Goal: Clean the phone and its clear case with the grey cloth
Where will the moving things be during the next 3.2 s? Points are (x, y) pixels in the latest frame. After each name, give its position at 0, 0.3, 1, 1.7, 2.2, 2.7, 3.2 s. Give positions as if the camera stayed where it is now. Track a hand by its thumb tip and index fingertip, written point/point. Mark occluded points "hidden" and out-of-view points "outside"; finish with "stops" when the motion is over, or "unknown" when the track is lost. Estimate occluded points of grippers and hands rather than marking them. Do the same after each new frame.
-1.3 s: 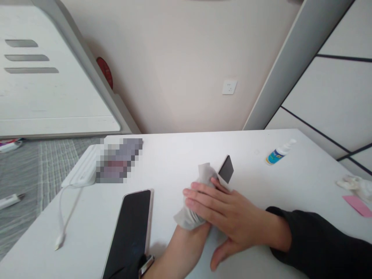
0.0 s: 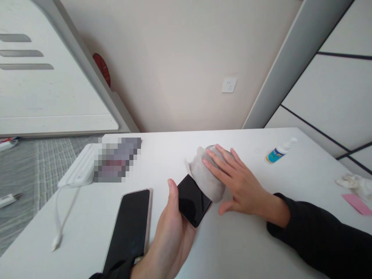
grey cleaning cloth: (209, 172) (212, 170) (211, 182) (205, 194) (220, 196) (215, 202) (206, 183)
white OPPO phone with black screen: (205, 188) (208, 189) (208, 191) (209, 190) (209, 210) (213, 225) (206, 211)
left hand: (174, 174)/(200, 170) (175, 178)/(204, 176) (177, 179)/(201, 177) (178, 181)/(198, 179) (214, 213)/(216, 191) (186, 256)/(195, 214) (203, 243)/(187, 207)
right hand: (214, 237)/(199, 171) (215, 231)/(203, 165) (213, 239)/(201, 175) (213, 256)/(195, 182) (221, 197)/(211, 181) (228, 212)/(221, 209) (218, 211)/(208, 182)

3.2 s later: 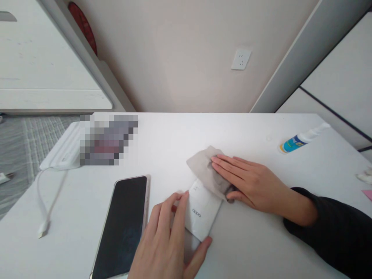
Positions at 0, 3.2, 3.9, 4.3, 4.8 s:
grey cleaning cloth: (210, 171) (212, 179) (216, 179) (211, 187) (222, 163)
right hand: (223, 203)/(213, 170) (216, 242)/(203, 182) (219, 248)/(204, 181) (219, 248)/(203, 179) (221, 208)/(212, 164)

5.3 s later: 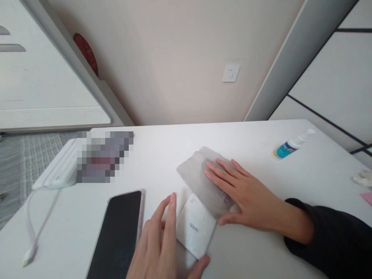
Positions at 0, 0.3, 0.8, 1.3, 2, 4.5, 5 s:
grey cleaning cloth: (209, 180) (201, 204) (211, 194) (200, 220) (207, 219) (208, 181) (210, 232)
left hand: (201, 248)/(173, 200) (199, 247)/(171, 199) (197, 244)/(173, 200) (195, 243)/(176, 199) (192, 242)/(177, 200) unknown
right hand: (215, 237)/(204, 176) (217, 265)/(196, 197) (213, 265)/(198, 195) (213, 269)/(189, 219) (210, 263)/(198, 202) (217, 275)/(198, 197) (244, 251)/(214, 235)

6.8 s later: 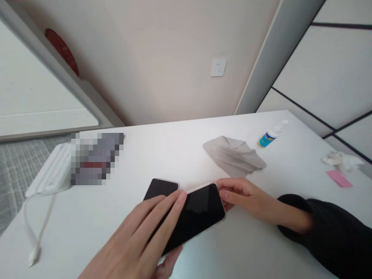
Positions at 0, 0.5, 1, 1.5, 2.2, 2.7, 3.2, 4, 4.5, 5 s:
lilac phone with three camera lenses: (187, 219) (186, 231) (188, 244) (190, 244) (188, 230) (185, 212) (192, 220) (122, 186) (137, 183) (127, 189)
clear phone case: (187, 219) (185, 233) (187, 248) (188, 249) (190, 232) (188, 212) (195, 210) (191, 203) (201, 224) (180, 219)
left hand: (166, 234)/(182, 201) (177, 243)/(190, 204) (178, 257)/(194, 211) (180, 252)/(197, 211) (181, 241)/(189, 199) (182, 223)/(186, 186) (191, 243)/(189, 187) (134, 193)/(152, 171) (141, 188)/(158, 183) (139, 198)/(146, 194)
right hand: (215, 196)/(206, 200) (227, 219)/(213, 231) (227, 230)/(214, 237) (226, 239)/(216, 242) (224, 221)/(212, 221) (214, 222)/(198, 202) (220, 228)/(214, 223) (221, 194)/(210, 195) (220, 195)/(205, 176) (197, 217)/(179, 201)

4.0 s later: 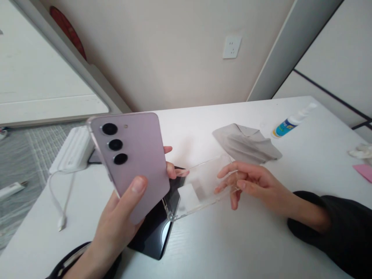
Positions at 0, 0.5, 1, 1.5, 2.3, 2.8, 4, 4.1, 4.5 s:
grey cleaning cloth: (246, 144) (246, 144) (246, 144) (234, 142) (234, 137) (234, 155) (232, 202) (235, 184) (231, 210)
lilac phone with three camera lenses: (133, 163) (147, 164) (138, 169) (166, 184) (230, 202) (234, 196) (225, 200) stops
clear phone case: (201, 187) (210, 207) (189, 202) (182, 198) stops
left hand: (145, 171)/(162, 152) (151, 169)/(168, 166) (149, 178)/(156, 176) (181, 202)/(191, 183) (216, 233)/(223, 181) (229, 209)/(221, 182) (232, 231)/(200, 189) (234, 232)/(200, 190) (231, 230)/(199, 189)
right hand: (233, 180)/(221, 180) (230, 181)/(215, 162) (206, 201)/(188, 185) (230, 154)/(226, 137) (234, 151)/(233, 143) (248, 159)/(241, 153) outside/(216, 213) (241, 271)/(214, 202) (250, 255)/(223, 206)

